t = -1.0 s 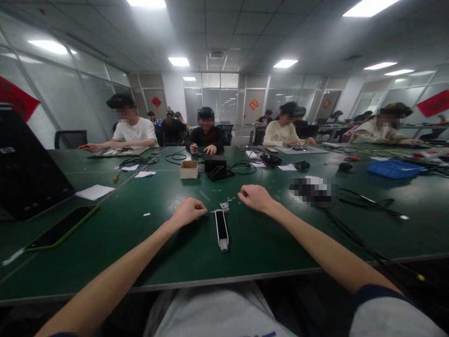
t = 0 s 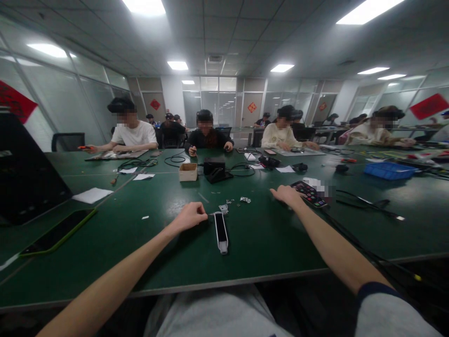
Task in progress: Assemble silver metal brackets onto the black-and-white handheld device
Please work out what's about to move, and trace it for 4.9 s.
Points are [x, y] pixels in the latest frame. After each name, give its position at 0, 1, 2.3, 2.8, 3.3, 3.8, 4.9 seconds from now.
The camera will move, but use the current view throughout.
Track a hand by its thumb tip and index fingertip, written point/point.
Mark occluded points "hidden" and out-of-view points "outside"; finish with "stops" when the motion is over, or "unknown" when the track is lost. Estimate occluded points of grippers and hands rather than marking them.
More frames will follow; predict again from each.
black-and-white handheld device: [221, 231] [221, 231] [221, 234] [226, 236] [236, 233] [238, 232] [230, 234]
left hand: [206, 217]/[204, 218] [212, 219]/[210, 217] [210, 218]/[212, 217] [210, 223]/[212, 220] [215, 227]/[218, 226] [214, 226]/[218, 230] [216, 213]/[214, 212]
right hand: [271, 189]/[280, 191] [236, 210]/[235, 212] [225, 217]/[224, 217] stops

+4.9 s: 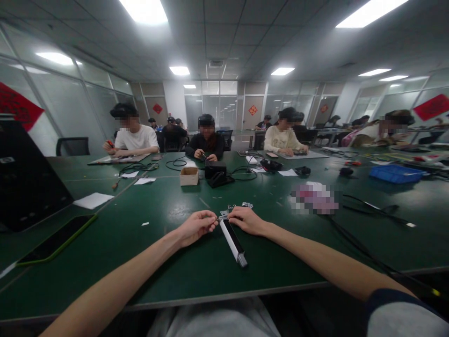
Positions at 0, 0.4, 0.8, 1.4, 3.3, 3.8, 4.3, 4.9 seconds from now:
black-and-white handheld device: [232, 242] [224, 242] stops

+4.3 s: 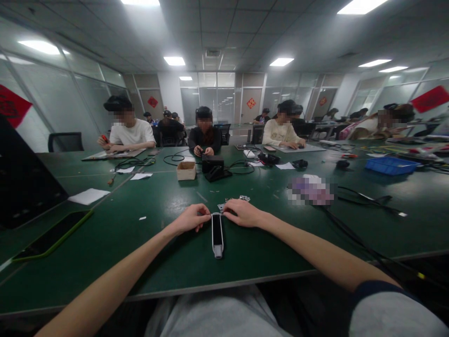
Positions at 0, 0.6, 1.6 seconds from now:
right hand: [225, 214]/[224, 214] [224, 218]/[223, 216] [291, 187]/[304, 177]

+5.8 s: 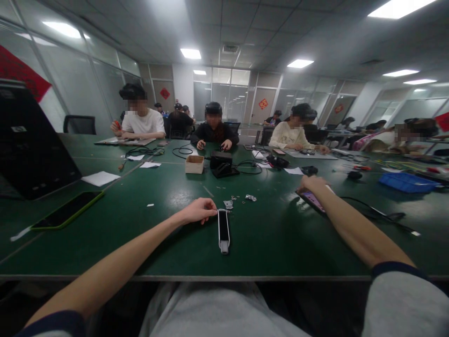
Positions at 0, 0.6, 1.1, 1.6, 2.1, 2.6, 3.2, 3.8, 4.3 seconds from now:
right hand: [295, 190]/[303, 178] [243, 196]/[241, 196] [239, 198]/[239, 199] [240, 205]/[236, 205] [236, 214]/[232, 214] [234, 214]/[231, 214] [226, 208]/[223, 211] [224, 209]/[225, 209] [232, 214]/[232, 215]

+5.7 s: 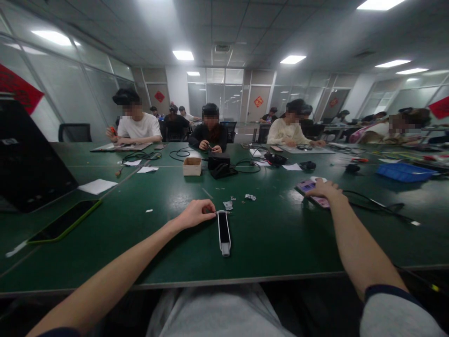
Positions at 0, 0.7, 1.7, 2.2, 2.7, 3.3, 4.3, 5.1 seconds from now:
silver metal bracket: [250, 197] [250, 197] [247, 196] [237, 192] [209, 210] [208, 216] stops
left hand: [216, 216]/[214, 214] [216, 216]/[215, 214] [216, 218]/[216, 214] [215, 207]/[214, 205] [212, 203]/[212, 205] [210, 209]/[209, 210] [209, 208]/[208, 209] [210, 211]/[210, 212]
right hand: [306, 192]/[318, 182] [306, 190]/[316, 181] [250, 198]/[245, 196] [241, 195]/[239, 195] [226, 210]/[221, 208] [229, 214]/[230, 215] [229, 215]/[231, 216] [246, 195]/[244, 196]

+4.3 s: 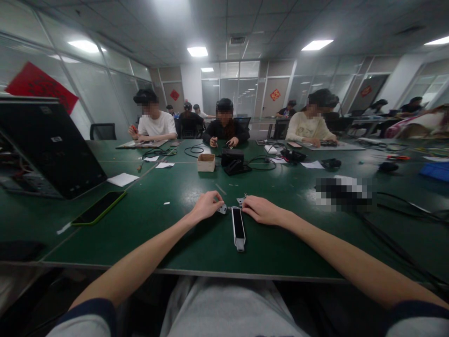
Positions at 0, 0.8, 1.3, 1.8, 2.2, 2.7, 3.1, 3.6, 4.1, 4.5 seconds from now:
silver metal bracket: [241, 201] [241, 201] [241, 201] [243, 200] [250, 210] [249, 212] [250, 212] [247, 213] stops
left hand: [223, 202]/[222, 203] [224, 206]/[224, 207] stops
right hand: [243, 210]/[245, 212] [261, 191]/[259, 193] [245, 200]/[247, 199] [246, 196]/[246, 198] [251, 204]/[247, 206] [248, 206]/[243, 209] [248, 207]/[243, 209] [246, 210]/[245, 210] [254, 196]/[252, 197] [260, 200]/[256, 200]

